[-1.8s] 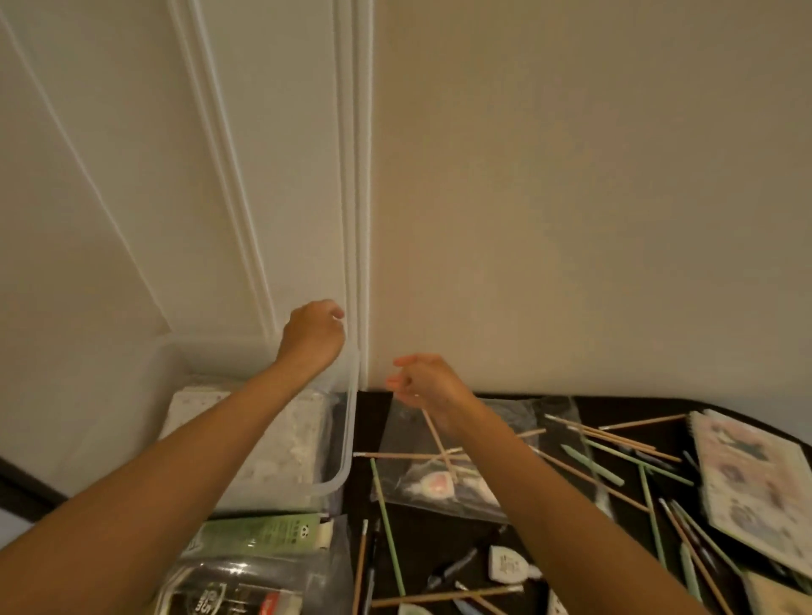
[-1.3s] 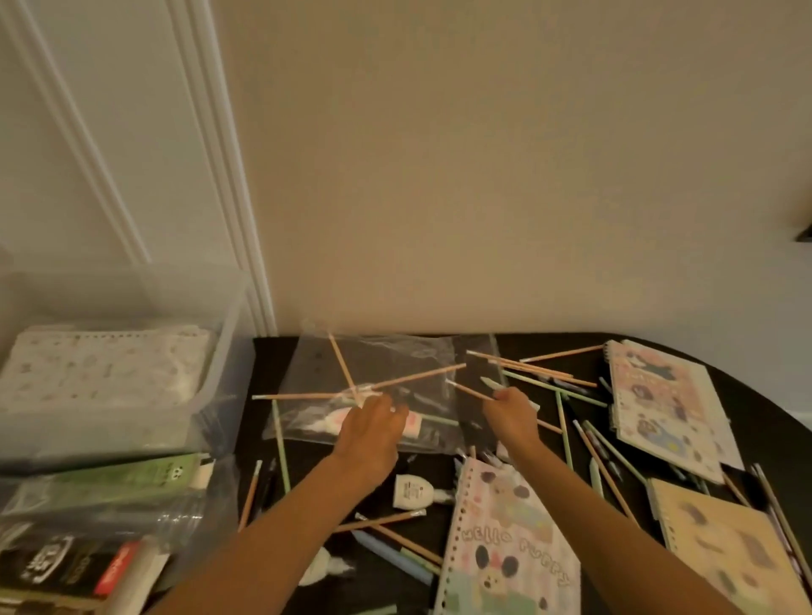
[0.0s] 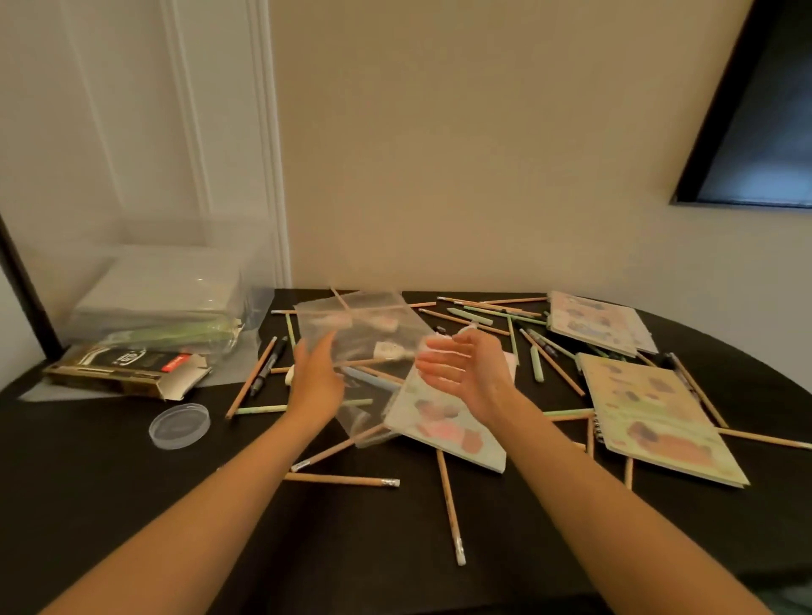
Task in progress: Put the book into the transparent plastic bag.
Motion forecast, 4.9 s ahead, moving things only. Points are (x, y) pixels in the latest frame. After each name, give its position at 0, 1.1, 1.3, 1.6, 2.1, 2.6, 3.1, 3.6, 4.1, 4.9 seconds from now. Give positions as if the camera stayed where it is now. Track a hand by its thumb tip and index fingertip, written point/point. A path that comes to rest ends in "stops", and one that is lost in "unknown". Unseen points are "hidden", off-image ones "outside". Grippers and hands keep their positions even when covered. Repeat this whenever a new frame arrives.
transparent plastic bag: (362, 361) (373, 339) (384, 331) (405, 348) (403, 363) (403, 363) (394, 316) (417, 324) (438, 339) (426, 353)
pink and green Hello Puppy notebook: (450, 406) (468, 354) (522, 325) (545, 308) (472, 307) (485, 347) (476, 363) (489, 339) (465, 337) (457, 359)
left hand: (330, 371)/(338, 332) (385, 347)/(382, 299) (388, 334)/(384, 289) (423, 336)/(430, 351) (415, 313)/(415, 290) (383, 395)/(383, 343) (383, 327)/(379, 327) (431, 340)/(431, 323) (463, 346)/(462, 319) (449, 339)/(439, 359)
right hand: (447, 338)/(422, 344) (507, 330)/(508, 314) (566, 317)/(580, 309) (574, 322)/(588, 323) (561, 309)/(534, 305) (544, 345)/(546, 339) (540, 346)/(540, 336) (541, 327)/(558, 313) (519, 333)/(535, 320) (509, 330)/(503, 330)

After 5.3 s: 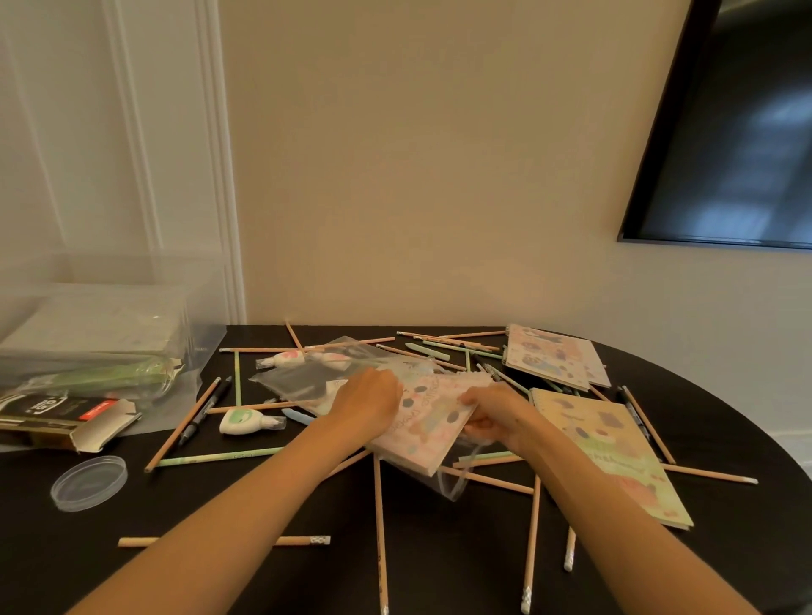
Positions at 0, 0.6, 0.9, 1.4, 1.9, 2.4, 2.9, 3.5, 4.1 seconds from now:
transparent plastic bag: (368, 406) (423, 398) (419, 409) (401, 428) stops
pink and green Hello Puppy notebook: (412, 412) (406, 350) (405, 361) (379, 385) (364, 391) (361, 382) stops
yellow dachshund notebook: (609, 453) (609, 453) (609, 453) (609, 453) (609, 453) (613, 452) (614, 385) (499, 375) (468, 416)
left hand: (392, 382)/(389, 398) (451, 377)/(464, 374) (386, 382)/(365, 367) (362, 425)/(362, 428) (445, 384)/(444, 365) (547, 441)/(531, 444) (541, 380)/(540, 372) (444, 382)/(444, 379) (354, 375)/(367, 387)
right hand: (459, 402)/(457, 400) (440, 389)/(440, 375) (426, 392)/(427, 386) (396, 408)/(391, 391) (494, 407)/(473, 408) (648, 467)/(665, 480) (646, 416)/(637, 414) (532, 383)/(539, 370) (525, 422)/(533, 403)

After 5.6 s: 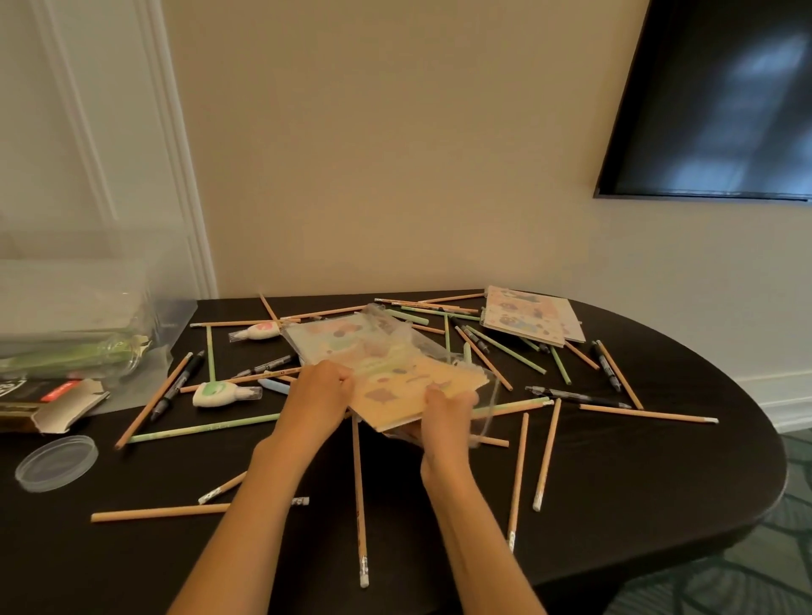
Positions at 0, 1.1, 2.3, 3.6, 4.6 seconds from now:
transparent plastic bag: (387, 370) (383, 385) (393, 376) (393, 376) (380, 401)
yellow dachshund notebook: (406, 380) (355, 345) stops
pink Cutie Day notebook: (524, 314) (524, 314) (524, 314) (518, 302) (488, 376)
left hand: (343, 377)/(349, 404) (389, 337)/(398, 321) (486, 316)/(479, 319) (445, 287)/(463, 287) (380, 395)/(377, 350)
right hand: (432, 387)/(450, 375) (378, 375)/(396, 356) (559, 337)/(556, 337) (557, 290)/(556, 278) (535, 368)/(525, 364)

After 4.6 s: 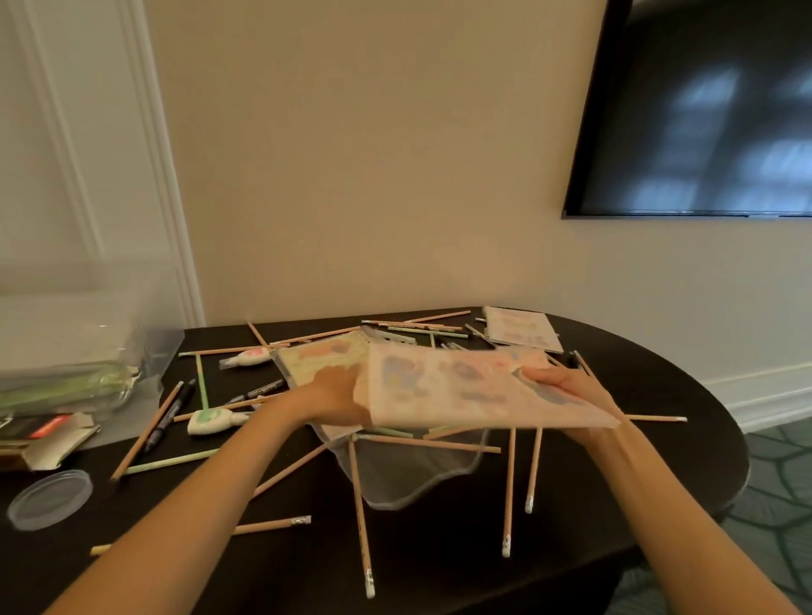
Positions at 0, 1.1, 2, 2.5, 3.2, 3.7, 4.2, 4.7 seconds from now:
transparent plastic bag: (374, 418) (373, 401) (369, 406) (362, 409) (357, 401) (347, 402) (359, 410) (345, 386)
pink Cutie Day notebook: (476, 388) (452, 418) (390, 399) (354, 387) (343, 372) (333, 368) (334, 374) (324, 367)
left hand: (375, 412)/(369, 369) (343, 416)/(342, 404) (386, 399)/(387, 352) (388, 364)/(383, 354) (392, 342)/(391, 364) (393, 342)/(399, 343) (385, 331)/(380, 360) (488, 325)/(486, 335)
right hand: (518, 378)/(509, 374) (518, 401)/(517, 380) (413, 421)/(419, 399) (386, 419)/(383, 410) (369, 401)/(370, 380) (381, 376)/(361, 360) (384, 396)/(375, 416) (530, 342)/(521, 344)

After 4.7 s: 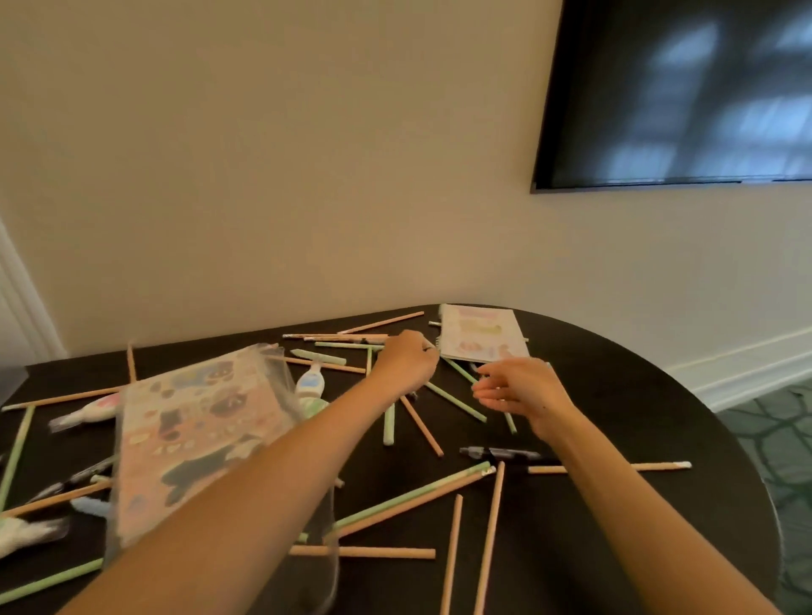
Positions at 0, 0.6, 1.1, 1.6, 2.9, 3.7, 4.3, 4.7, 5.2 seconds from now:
transparent plastic bag: (222, 469) (222, 469) (222, 469) (222, 469) (242, 464) stops
white cartoon bear notebook: (482, 334) (484, 332) (480, 312) (389, 372) (351, 502) (266, 533) (242, 488) (202, 451) (174, 422)
left hand: (428, 347)/(429, 358) (455, 342)/(437, 342) (428, 314)/(439, 309) (251, 325)/(303, 349) (128, 542)/(148, 523) (119, 561)/(139, 533) (177, 494)/(177, 466) (183, 467)/(187, 438) (220, 425)/(235, 386)
right hand: (485, 369)/(474, 370) (529, 353)/(523, 351) (524, 349)/(535, 333) (444, 354)/(447, 343) (431, 498)/(434, 458) (346, 532)/(351, 515) (274, 547)/(316, 465) (234, 507)/(290, 441) (209, 441)/(218, 427)

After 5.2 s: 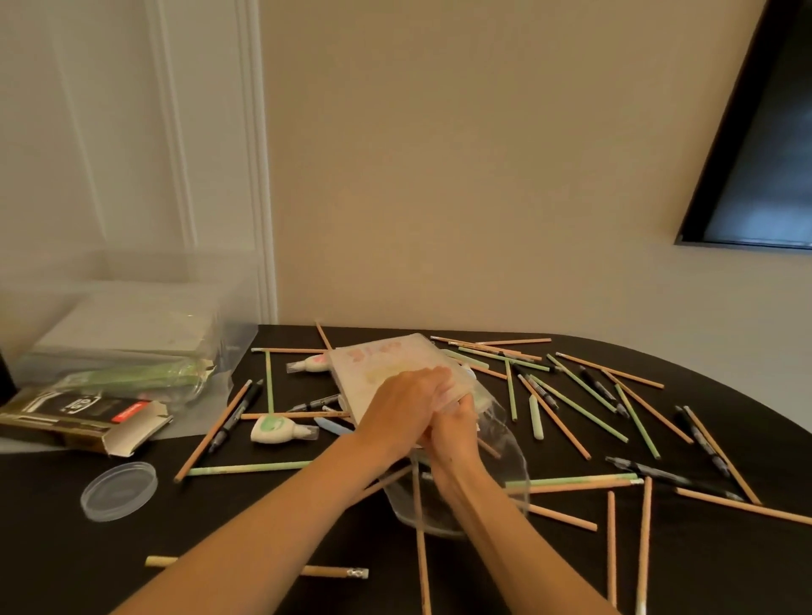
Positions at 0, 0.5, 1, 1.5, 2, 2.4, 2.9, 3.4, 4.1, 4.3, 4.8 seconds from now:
transparent plastic bag: (425, 425) (416, 434) (414, 435) (414, 443) (411, 404) (404, 401) (405, 399) (410, 383) (398, 291) (369, 263) (295, 218)
white cartoon bear notebook: (396, 378) (399, 381) (402, 391) (402, 394) (402, 394) (402, 394) (402, 394) (408, 377) (395, 285) (367, 257) (290, 210)
left hand: (451, 382)/(454, 358) (433, 381)/(445, 373) (419, 442)/(428, 422) (308, 481)/(373, 449) (348, 441)/(360, 436) (353, 404)/(349, 417) (342, 396)/(325, 378) (373, 367)/(366, 384) (356, 281)/(365, 299) (339, 259)/(342, 281) (261, 215)/(275, 183)
right hand: (426, 396)/(428, 388) (433, 401)/(435, 392) (441, 452)/(432, 463) (500, 471)/(446, 435) (481, 421)/(478, 447) (479, 399)/(475, 430) (476, 413)/(475, 423) (482, 419)/(481, 407) (476, 322)/(449, 318) (413, 276)/(414, 278) (327, 212)/(328, 209)

